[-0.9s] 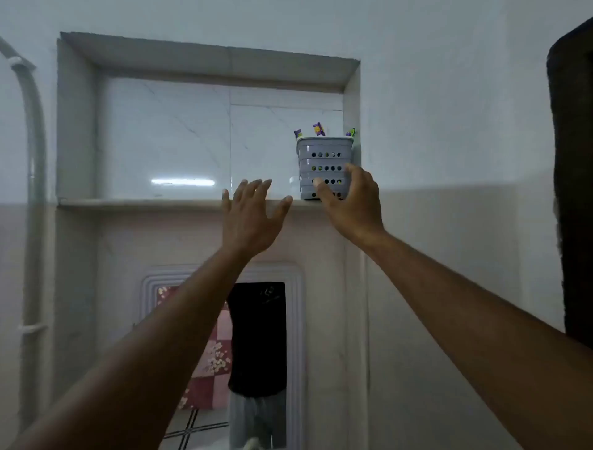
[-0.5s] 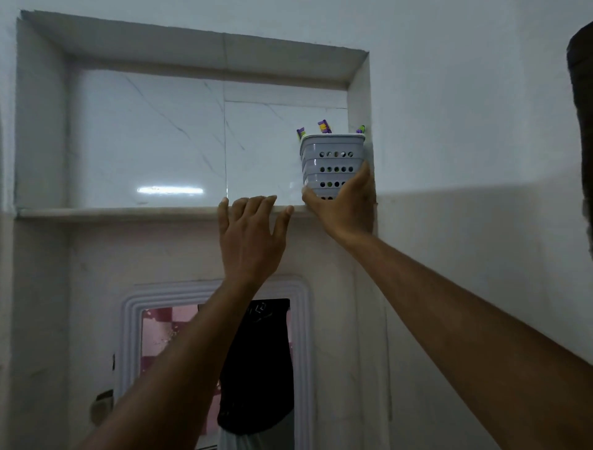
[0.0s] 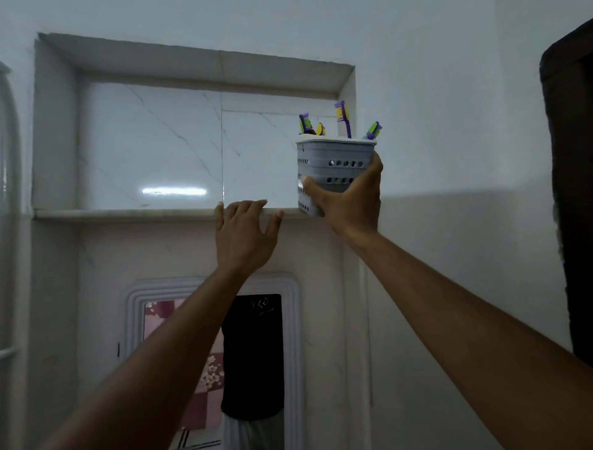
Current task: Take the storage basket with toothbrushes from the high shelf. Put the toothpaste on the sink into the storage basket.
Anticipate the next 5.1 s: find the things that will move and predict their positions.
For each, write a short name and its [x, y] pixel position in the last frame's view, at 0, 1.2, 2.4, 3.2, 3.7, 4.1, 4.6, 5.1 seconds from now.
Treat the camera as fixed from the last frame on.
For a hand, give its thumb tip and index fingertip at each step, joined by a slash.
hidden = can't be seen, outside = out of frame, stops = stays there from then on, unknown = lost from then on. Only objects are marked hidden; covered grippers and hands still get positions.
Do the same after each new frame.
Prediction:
gray perforated toothbrush basket: [335, 174] outside outside outside outside outside outside outside
left hand: [279, 210]/[264, 201] outside outside outside outside outside outside outside
right hand: [302, 179]/[367, 152] outside outside outside outside outside outside outside

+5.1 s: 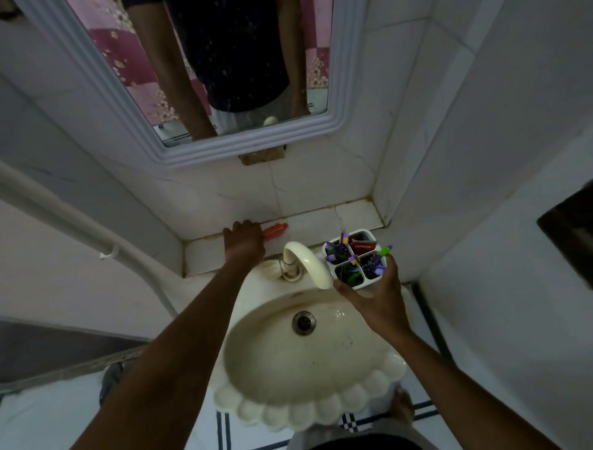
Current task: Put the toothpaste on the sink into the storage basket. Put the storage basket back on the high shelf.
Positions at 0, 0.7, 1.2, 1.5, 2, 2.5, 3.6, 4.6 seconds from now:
gray perforated toothbrush basket: [355, 261] [357, 265] [363, 265] [363, 265] [357, 259] [394, 214] hidden hidden
blue and red toothpaste tube: [363, 245] [366, 247] [365, 247] [366, 246] [363, 243] [405, 171] hidden hidden
orange-red toothpaste tube: [271, 232] [361, 277] [371, 285] [366, 279] [355, 276] [394, 196] hidden hidden
left hand: [254, 241]/[254, 233] [333, 266]/[334, 262] [347, 271]/[346, 257] [344, 262]/[340, 244] [339, 255]/[327, 240] [337, 205]/[314, 184] unknown
right hand: [335, 286]/[382, 251] [335, 297]/[379, 253] [337, 299]/[380, 251] [339, 298]/[381, 251] [335, 293]/[378, 244] [371, 224]/[419, 179] unknown

